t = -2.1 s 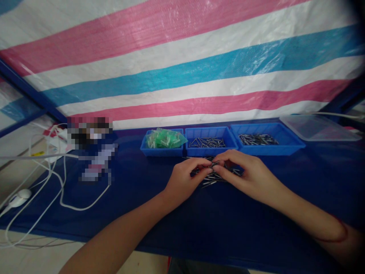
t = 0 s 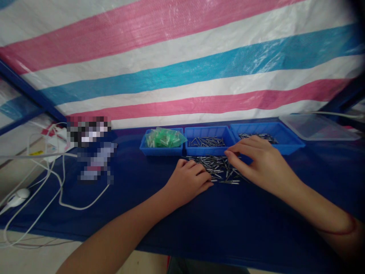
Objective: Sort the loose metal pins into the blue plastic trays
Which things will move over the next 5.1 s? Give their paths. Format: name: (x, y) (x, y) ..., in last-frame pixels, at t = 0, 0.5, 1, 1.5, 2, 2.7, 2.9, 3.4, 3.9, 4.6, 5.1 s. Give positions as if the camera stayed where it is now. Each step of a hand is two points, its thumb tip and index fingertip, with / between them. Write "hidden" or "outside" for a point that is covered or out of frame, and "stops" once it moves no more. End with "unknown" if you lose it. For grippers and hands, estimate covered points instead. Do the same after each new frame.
metal pin: hidden hidden (210, 164) (209, 166) (211, 163) (241, 136) hidden hidden hidden hidden hidden
left hand: (213, 184)/(208, 180) (208, 174)/(206, 173) (207, 167)/(207, 164) (206, 167)/(208, 165) (208, 168)/(209, 164) (213, 186)/(217, 175) (209, 182)/(214, 175) (207, 178)/(209, 175) (205, 170)/(206, 170) (207, 168)/(208, 168) (206, 166)/(208, 165)
right hand: (227, 155)/(228, 159) (220, 167)/(218, 167) (215, 168)/(212, 169) (213, 170)/(209, 173) (219, 163)/(219, 165) (245, 140)/(247, 140) (229, 175)/(233, 174) (225, 181)/(221, 183) (215, 179)/(213, 177) (213, 172)/(209, 173) (217, 166)/(215, 165)

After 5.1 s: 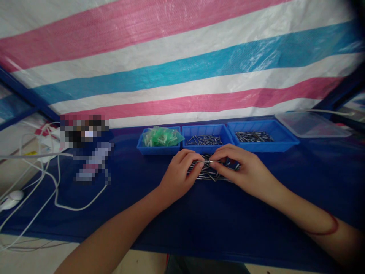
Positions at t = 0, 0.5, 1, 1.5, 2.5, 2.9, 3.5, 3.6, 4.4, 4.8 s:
metal pin: (208, 161) (254, 126) hidden hidden hidden hidden hidden hidden hidden hidden
metal pin: hidden hidden hidden hidden (219, 159) (214, 163) (253, 121) (274, 114) hidden hidden
left hand: (203, 164)/(205, 164) (208, 175)/(210, 164) (207, 180)/(207, 178) (203, 174)/(201, 173) (222, 164)/(221, 162) (218, 169)/(213, 165) (207, 163)/(208, 160) (210, 171)/(211, 169) (206, 179)/(204, 178) (205, 165)/(207, 166)
right hand: (214, 164)/(211, 164) (259, 127)/(260, 127) (274, 120)/(280, 121) (224, 157)/(223, 156) (222, 159)/(218, 159) (220, 164)/(215, 164) (262, 127)/(257, 131) (284, 113)/(283, 122) (212, 169)/(213, 170) (209, 171)/(206, 171)

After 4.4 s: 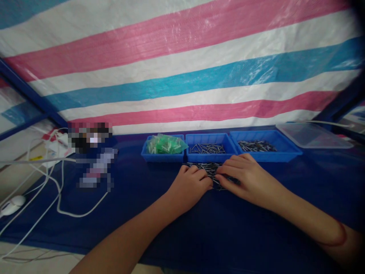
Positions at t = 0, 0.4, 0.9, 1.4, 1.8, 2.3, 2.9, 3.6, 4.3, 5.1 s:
metal pin: hidden (213, 174) (215, 173) (217, 173) (218, 174) (246, 146) hidden hidden hidden hidden
metal pin: hidden hidden hidden hidden hidden hidden hidden (211, 174) (216, 173) (257, 144)
left hand: (212, 188)/(209, 186) (211, 173)/(213, 175) (218, 176)/(214, 176) (223, 182)/(223, 184) (222, 182)/(216, 178) (214, 183)/(213, 171) (209, 184)/(206, 183) (210, 174)/(211, 174) (214, 177)/(211, 176) (209, 183)/(211, 180)
right hand: (218, 177)/(219, 179) (215, 179)/(212, 179) (220, 176)/(216, 175) (221, 174)/(218, 176) (222, 175)/(218, 175) (248, 149)/(255, 155) (243, 153)/(249, 155) (214, 178)/(213, 179) (218, 176)/(215, 175) (261, 142)/(268, 148)

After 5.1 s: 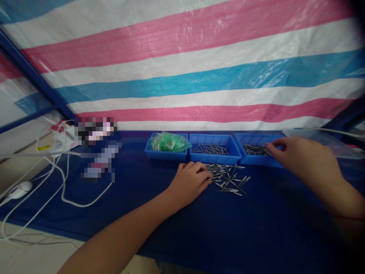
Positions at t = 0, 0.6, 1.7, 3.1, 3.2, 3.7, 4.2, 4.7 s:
left hand: (211, 182)/(213, 180) (210, 174)/(207, 173) (213, 169)/(214, 167) (203, 184)/(200, 181) (205, 183)/(200, 179) (207, 190)/(203, 183) (207, 182)/(205, 181) (211, 175)/(211, 176)
right hand: (266, 145)/(274, 151) (225, 170)/(224, 169) (219, 174)/(214, 173) (234, 164)/(235, 164) (225, 174)/(224, 174) (219, 184)/(216, 186) (216, 187)/(214, 187) (215, 176)/(213, 175)

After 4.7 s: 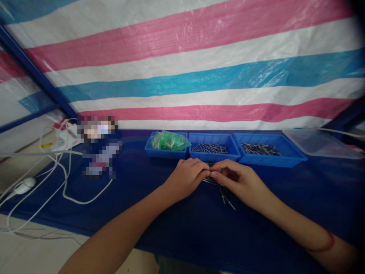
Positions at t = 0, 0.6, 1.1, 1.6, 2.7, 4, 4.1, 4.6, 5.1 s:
metal pin: (210, 172) (215, 170) (212, 167) (262, 135) hidden hidden hidden hidden hidden
left hand: (209, 172)/(209, 174) (217, 178)/(215, 180) (215, 172)/(212, 170) (216, 186)/(215, 181) (215, 181)/(218, 181) (211, 167)/(211, 165) (211, 166)/(211, 164) (211, 167)/(213, 164) (214, 171)/(216, 172)
right hand: (212, 174)/(211, 173) (218, 170)/(217, 171) (221, 170)/(218, 169) (272, 140)/(273, 145) (221, 179)/(211, 174) (219, 171)/(220, 170) (217, 172)/(218, 172) (217, 172)/(214, 172) (225, 172)/(224, 173)

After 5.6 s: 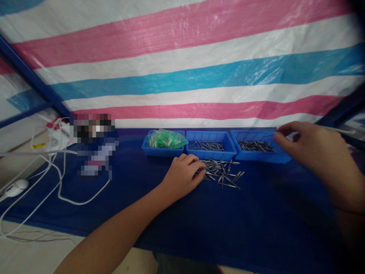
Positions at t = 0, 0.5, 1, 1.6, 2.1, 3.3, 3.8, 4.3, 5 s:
left hand: (205, 172)/(206, 169) (203, 174)/(205, 173) (203, 162)/(208, 163) (214, 173)/(216, 169) (211, 169)/(208, 167) (204, 171)/(202, 170) (213, 172)/(211, 170) (207, 165)/(207, 164) (207, 182)/(206, 174)
right hand: (276, 135)/(278, 137) (239, 149)/(238, 145) (213, 172)/(209, 170) (214, 166)/(214, 167) (216, 168)/(213, 169) (212, 178)/(207, 170) (211, 173)/(210, 178) (214, 169)/(211, 168) (272, 137)/(278, 139)

